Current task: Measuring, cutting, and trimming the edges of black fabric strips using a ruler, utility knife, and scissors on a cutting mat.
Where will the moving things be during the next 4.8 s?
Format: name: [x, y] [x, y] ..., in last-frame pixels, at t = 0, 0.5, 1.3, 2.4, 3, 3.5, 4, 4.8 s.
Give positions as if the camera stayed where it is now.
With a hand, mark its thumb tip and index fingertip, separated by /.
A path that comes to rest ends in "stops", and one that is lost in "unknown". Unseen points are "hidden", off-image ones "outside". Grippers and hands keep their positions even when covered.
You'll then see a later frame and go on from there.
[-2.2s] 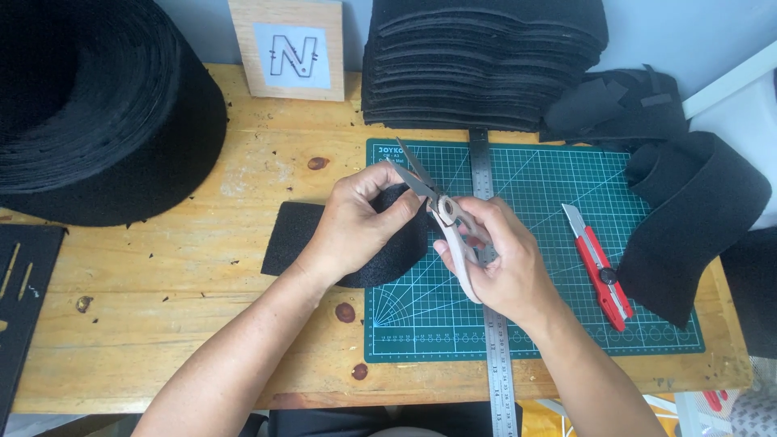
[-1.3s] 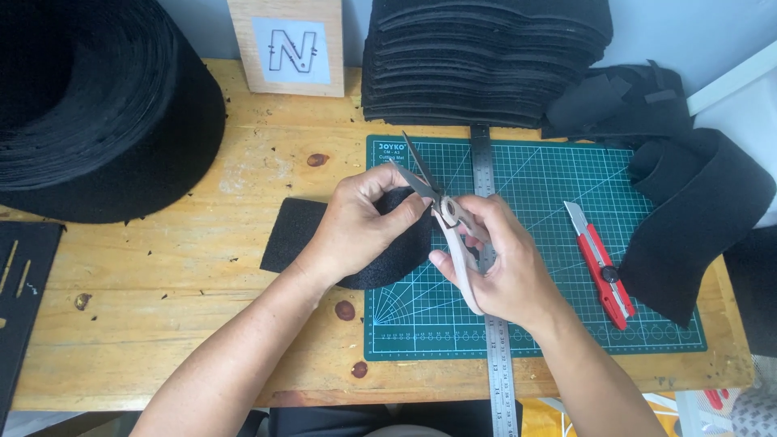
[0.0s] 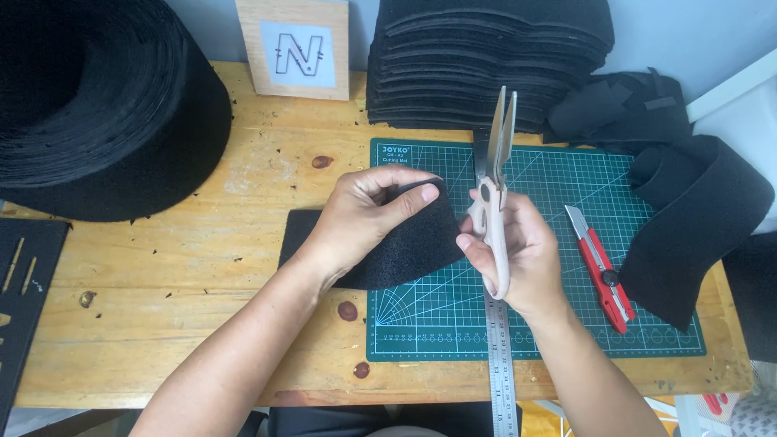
beige-handled scissors: [494, 194] [486, 199] [494, 193] [516, 181] [457, 207] [469, 198] [460, 205] [455, 209]
rectangular black fabric piece: [381, 248] [378, 246] [369, 238] [372, 259] [405, 291] [415, 284] [416, 287] [415, 293]
left hand: [433, 191]/[438, 177] [438, 196]/[445, 180] [447, 214]/[459, 187] [353, 146]/[360, 148] [422, 197]/[424, 179] [419, 180]/[423, 174] [421, 184]/[429, 174] [426, 195]/[432, 183]
right hand: [458, 239]/[473, 194] [456, 239]/[472, 196] [462, 231]/[485, 193] [478, 225]/[486, 180] [434, 251]/[445, 211] [449, 239]/[461, 193] [456, 245]/[465, 187] [457, 244]/[464, 190]

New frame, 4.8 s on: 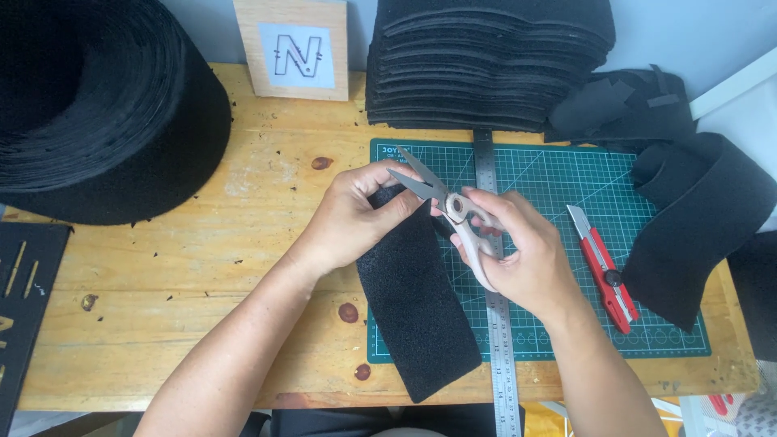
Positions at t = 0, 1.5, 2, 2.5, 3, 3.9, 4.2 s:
beige-handled scissors: [455, 210] [452, 214] [451, 215] [451, 217] [476, 194] [499, 181] [498, 184]
rectangular black fabric piece: [415, 295] [419, 296] [418, 297] [417, 300] [409, 302] [410, 259] [383, 271]
left hand: [426, 196]/[432, 183] [426, 197]/[435, 182] [425, 197]/[433, 185] [428, 203]/[437, 188] [433, 203]/[441, 198] [409, 174]/[409, 164] [430, 195]/[439, 183]
right hand: [458, 244]/[464, 190] [449, 249]/[454, 199] [448, 249]/[454, 202] [446, 255]/[453, 203] [456, 239]/[463, 199] [460, 226]/[482, 191] [462, 227]/[486, 183]

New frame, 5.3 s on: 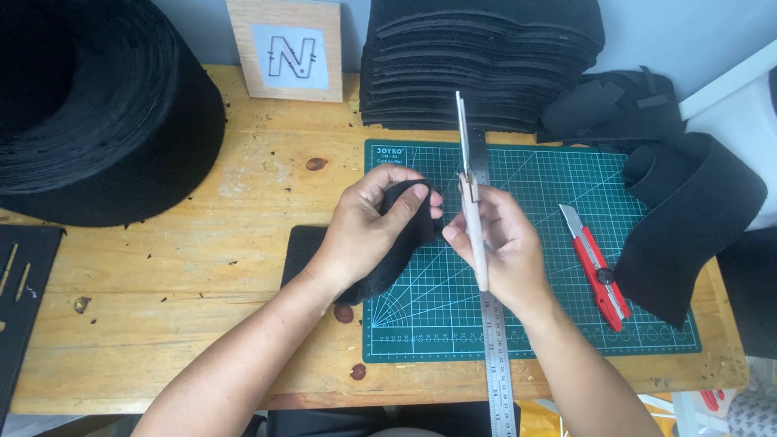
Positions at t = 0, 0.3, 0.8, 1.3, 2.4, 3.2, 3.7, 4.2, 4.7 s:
beige-handled scissors: [470, 194] [458, 203] [452, 208] [451, 208] [448, 211] [448, 215] [448, 215] [467, 201] [473, 205]
left hand: [422, 189]/[430, 182] [417, 174]/[426, 167] [416, 187]/[424, 171] [421, 189]/[429, 176] [422, 193]/[432, 183] [423, 198]/[433, 187] [423, 201]/[435, 190] [424, 193]/[432, 185] [424, 190]/[431, 181]
right hand: [447, 234]/[462, 189] [446, 242]/[461, 185] [448, 244]/[458, 188] [446, 245]/[456, 191] [445, 244]/[452, 195] [437, 248]/[444, 200] [432, 254]/[439, 197] [458, 242]/[459, 199] [455, 245]/[456, 201]

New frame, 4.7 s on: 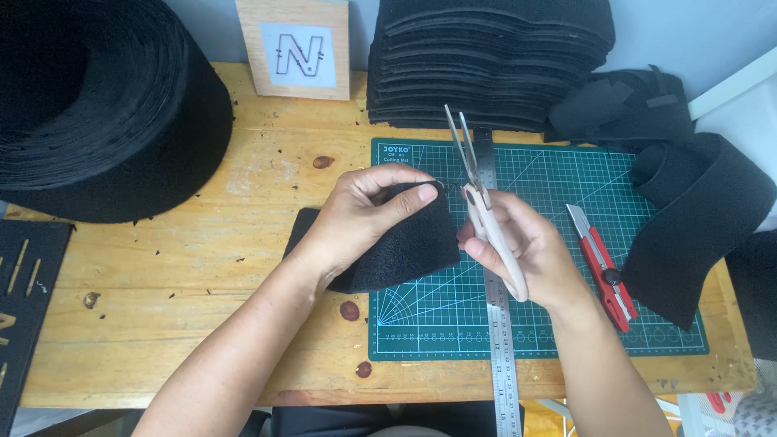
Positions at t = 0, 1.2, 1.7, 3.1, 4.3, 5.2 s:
beige-handled scissors: [480, 204] [460, 224] [517, 205] [525, 236] stops
rectangular black fabric piece: [380, 249] [370, 259] [361, 230] [378, 212] [391, 260] [379, 277]
left hand: [431, 189]/[438, 180] [435, 206]/[443, 199] [404, 168]/[405, 159] [349, 153]/[352, 135] [386, 180]/[395, 180] [410, 203]/[417, 200]
right hand: [462, 244]/[463, 199] [458, 270]/[454, 222] [514, 231]/[529, 213] [414, 255]/[413, 230] [433, 220]/[453, 181] [444, 218]/[446, 200]

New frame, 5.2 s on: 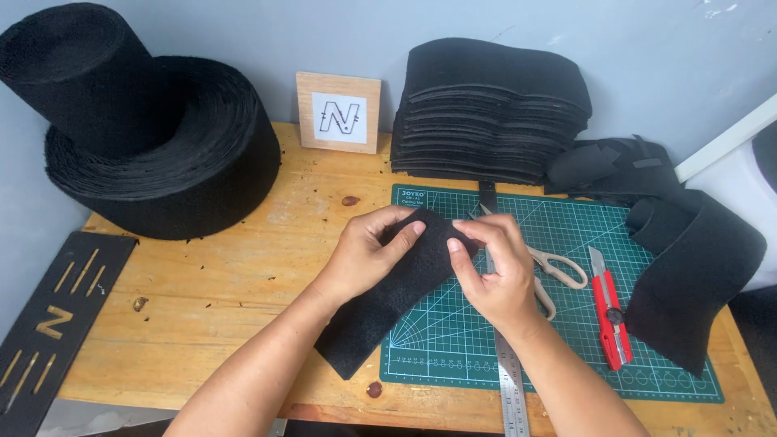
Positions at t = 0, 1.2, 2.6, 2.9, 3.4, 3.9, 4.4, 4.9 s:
beige-handled scissors: [534, 257] [534, 257] [534, 257] [510, 248] [515, 249] [534, 251] [539, 249] [443, 242]
rectangular black fabric piece: [395, 288] [393, 288] [375, 272] [372, 269] [370, 272] stops
left hand: [423, 224]/[430, 222] [428, 227]/[438, 221] [407, 216]/[412, 215] [412, 223]/[417, 217] [416, 235]/[421, 227] [413, 233]/[416, 225] [409, 225]/[412, 230] [403, 219]/[405, 228]
right hand: [453, 239]/[454, 222] [450, 246]/[444, 237] [524, 258]/[541, 234] [523, 277]/[534, 250] [532, 285]/[535, 252] [550, 294]/[550, 250] [542, 305]/[538, 250] [449, 293]/[430, 258]

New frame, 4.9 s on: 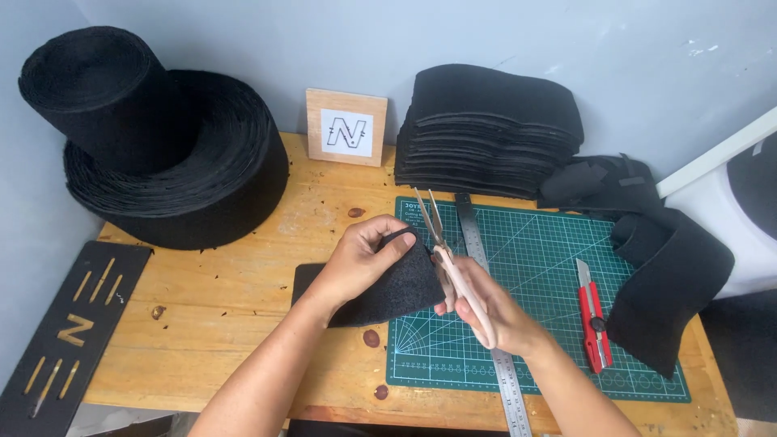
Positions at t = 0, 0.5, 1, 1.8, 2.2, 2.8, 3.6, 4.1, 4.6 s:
beige-handled scissors: [452, 267] [444, 281] stops
left hand: [412, 238]/[413, 246] [416, 240]/[416, 249] [418, 243]/[417, 250] [419, 244]/[418, 252] stops
right hand: [453, 306]/[434, 271] [449, 325]/[430, 279] [445, 323]/[431, 276] [442, 318]/[429, 277] [442, 319]/[428, 278] [443, 317]/[430, 278] [440, 316]/[431, 276] [449, 318]/[429, 279] [437, 315]/[430, 277]

